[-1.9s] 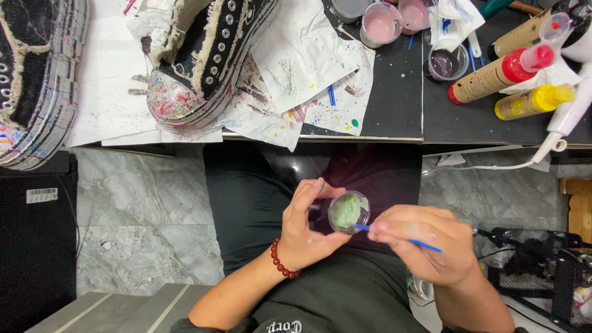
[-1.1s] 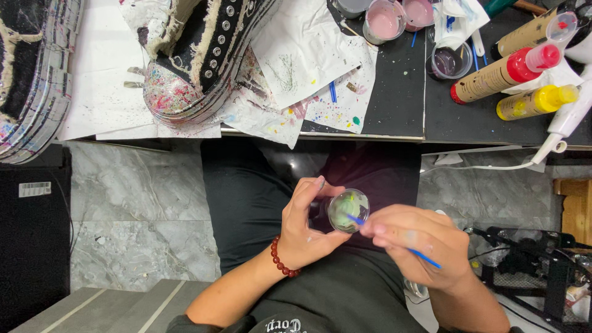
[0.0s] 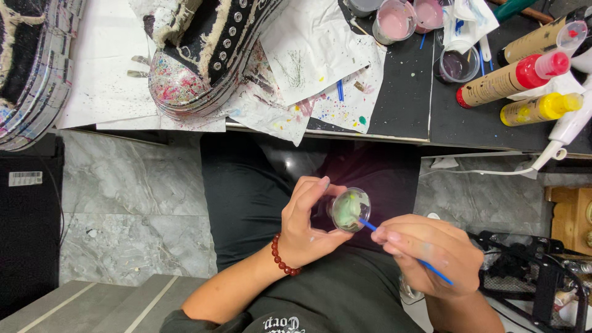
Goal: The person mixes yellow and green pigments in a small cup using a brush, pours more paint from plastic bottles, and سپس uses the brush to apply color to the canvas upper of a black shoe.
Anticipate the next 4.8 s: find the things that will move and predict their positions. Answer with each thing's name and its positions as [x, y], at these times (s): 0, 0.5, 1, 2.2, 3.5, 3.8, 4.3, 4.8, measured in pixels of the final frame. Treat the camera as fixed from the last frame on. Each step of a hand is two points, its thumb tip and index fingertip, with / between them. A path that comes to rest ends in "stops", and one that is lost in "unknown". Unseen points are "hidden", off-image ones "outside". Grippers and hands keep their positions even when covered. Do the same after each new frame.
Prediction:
small clear cup of green paint: [351, 209] [348, 211] [348, 212] [343, 210] [346, 216] [349, 215] [343, 214] [337, 217]
blue-handled paintbrush: [400, 247] [396, 229] [403, 230] [397, 227] [414, 248] [403, 240] [401, 251] [394, 241]
left hand: [351, 225]/[326, 178] [348, 227]/[325, 179] [345, 230]/[322, 178] [342, 227]/[323, 178] [345, 238]/[329, 191] [346, 237]/[333, 182] [353, 225]/[338, 197] [358, 221]/[341, 195]
right hand: [384, 235]/[391, 227] [388, 221]/[392, 216] [389, 225]/[393, 221] [381, 224]/[386, 216] [379, 239]/[387, 235] [379, 230]/[387, 228] [375, 237]/[380, 233] [373, 237]/[377, 233]

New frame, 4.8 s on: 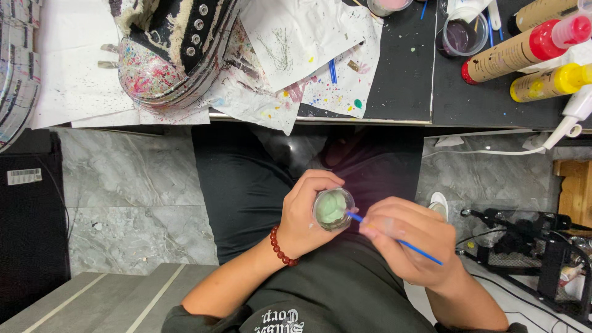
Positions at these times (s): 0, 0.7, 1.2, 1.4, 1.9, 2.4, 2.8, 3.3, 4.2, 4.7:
small clear cup of green paint: [333, 209] [340, 209] [338, 208] [339, 209] [341, 206] [337, 204] [332, 202] [327, 201] [320, 199] [320, 200]
blue-handled paintbrush: [390, 236] [395, 239] [394, 227] [392, 225] [385, 240] [392, 240] [385, 239] [392, 223] [383, 226] [369, 241]
left hand: [354, 213]/[336, 187] [352, 220]/[340, 184] [357, 214]/[332, 189] [357, 213]/[334, 187] [354, 216]/[343, 181] [348, 214]/[336, 182] [344, 211]/[329, 184] [342, 205]/[325, 182] [335, 206]/[326, 177] [338, 211]/[326, 177]
right hand: [368, 231]/[372, 228] [370, 223]/[374, 222] [368, 221]/[372, 220] [367, 220]/[368, 216] [364, 228]/[368, 224] [365, 228]/[366, 225] [365, 221]/[368, 220] [403, 220]/[395, 216] [380, 236]/[381, 231] [379, 237]/[379, 232]

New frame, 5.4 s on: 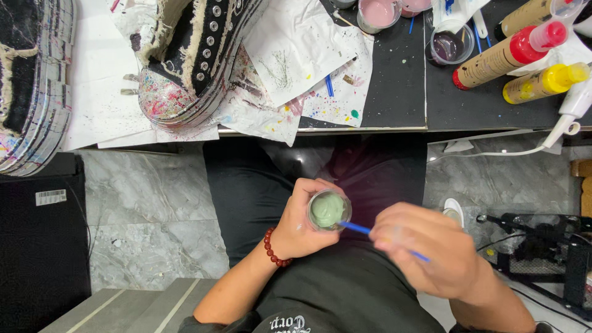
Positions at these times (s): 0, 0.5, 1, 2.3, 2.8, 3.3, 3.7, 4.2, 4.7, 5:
blue-handled paintbrush: [379, 237] [382, 229] [386, 232] [366, 239] [377, 229] [372, 242] [373, 226] [366, 240] [378, 221] [380, 227]
left hand: [339, 229]/[325, 189] [336, 228]/[326, 190] [334, 219]/[321, 187] [336, 216]/[322, 185] [334, 222]/[329, 187] [335, 222]/[329, 190] [334, 213]/[326, 188] [333, 216]/[323, 183] [325, 220]/[313, 185] [328, 221]/[315, 183]
right hand: [375, 246]/[377, 237] [383, 231]/[384, 227] [384, 232]/[380, 226] [377, 238]/[376, 232] [379, 237]/[376, 235] [375, 244]/[375, 237] [371, 232]/[371, 225] [370, 232]/[371, 230] [380, 228]/[375, 221] [394, 231]/[383, 221]

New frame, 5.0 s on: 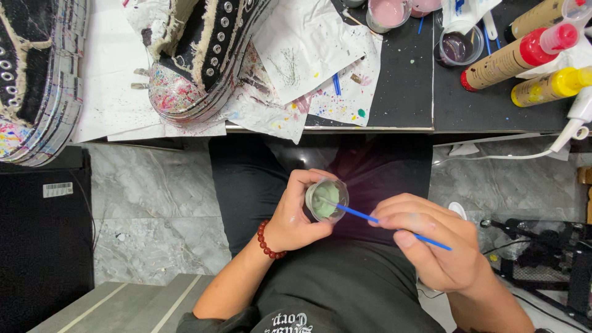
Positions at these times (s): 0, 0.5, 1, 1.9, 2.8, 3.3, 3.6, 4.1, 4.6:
blue-handled paintbrush: [388, 225] [405, 210] [413, 209] [424, 189] [385, 243] [403, 224] [408, 210] [392, 234] [421, 215]
right hand: [402, 229]/[391, 219] [427, 213]/[411, 209] [440, 212]/[426, 208] [457, 182]/[441, 187] [387, 235]/[388, 229] [410, 223]/[408, 217] [422, 206]/[416, 206] [387, 232]/[398, 226] [437, 207]/[424, 204]

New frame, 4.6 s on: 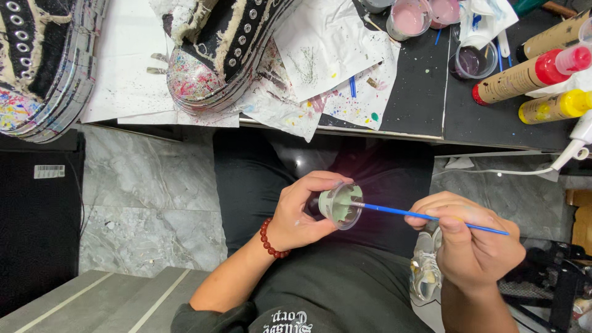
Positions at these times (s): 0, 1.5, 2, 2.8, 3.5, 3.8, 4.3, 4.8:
small clear cup of green paint: [341, 204] [339, 201] [340, 198] [348, 190] [432, 114] [429, 107] [428, 100] [428, 100]
blue-handled paintbrush: [427, 217] [436, 223] [452, 207] [451, 189] [538, 152] [502, 136] [514, 134] [517, 139]
left hand: [346, 220]/[339, 184] [344, 215]/[338, 180] [344, 220]/[338, 176] [353, 219]/[351, 169] [419, 137]/[423, 92] [412, 130]/[420, 89] [419, 127]/[419, 69] [401, 124]/[406, 70]
right hand: [444, 210]/[431, 207] [463, 228]/[447, 214] [498, 213]/[473, 206] [504, 184]/[470, 191] [591, 170]/[559, 168] [544, 140]/[526, 137] [567, 138]/[540, 140] [568, 145]/[537, 151]

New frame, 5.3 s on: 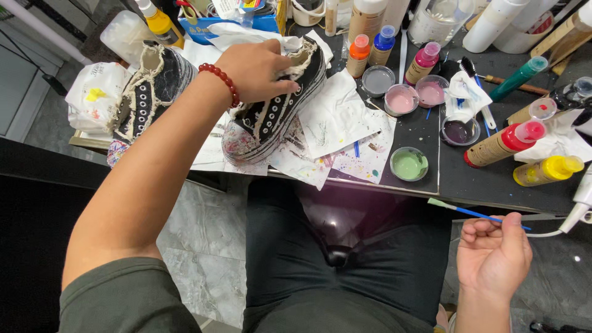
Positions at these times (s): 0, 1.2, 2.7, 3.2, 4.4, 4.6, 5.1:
blue-handled paintbrush: [480, 215] [405, 178] [351, 103] [318, 115] [281, 86] [278, 85] [266, 81]
black canvas shoe with paint-splattered toe: [276, 104] [260, 67] [258, 97] [275, 131] [176, 70] [178, 66] [173, 72]
crumpled paint-splattered paper towel: [301, 159] [288, 140] [240, 202] [240, 202] [257, 156] [256, 157] [262, 150]
left hand: [293, 86]/[290, 66] [244, 43]/[229, 39] [213, 39]/[216, 51] [256, 55]/[249, 79] [137, 19]/[129, 12] [135, 13]/[129, 9] [127, 14]/[119, 19]
right hand: [518, 217]/[497, 226] [387, 212]/[394, 197] [361, 138]/[354, 87] [359, 158]/[326, 105] [266, 145]/[269, 102] [273, 132]/[267, 103] [274, 112]/[259, 90]

